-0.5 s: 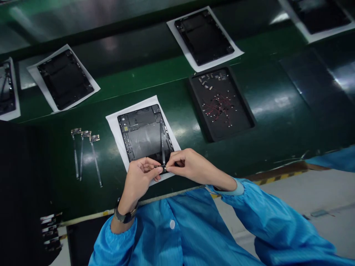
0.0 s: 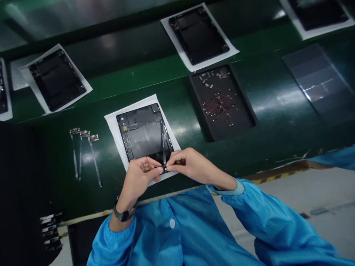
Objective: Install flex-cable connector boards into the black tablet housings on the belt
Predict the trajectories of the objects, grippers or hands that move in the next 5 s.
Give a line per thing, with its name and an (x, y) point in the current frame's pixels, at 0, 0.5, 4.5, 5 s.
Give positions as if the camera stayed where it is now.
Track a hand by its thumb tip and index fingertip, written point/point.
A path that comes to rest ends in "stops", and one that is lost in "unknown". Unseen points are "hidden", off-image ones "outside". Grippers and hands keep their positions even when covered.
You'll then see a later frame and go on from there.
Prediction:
flex cable with connector board: (163, 146) (163, 145) (70, 85) (70, 85)
left hand: (165, 168)/(161, 167) (166, 169)/(163, 168) outside unknown

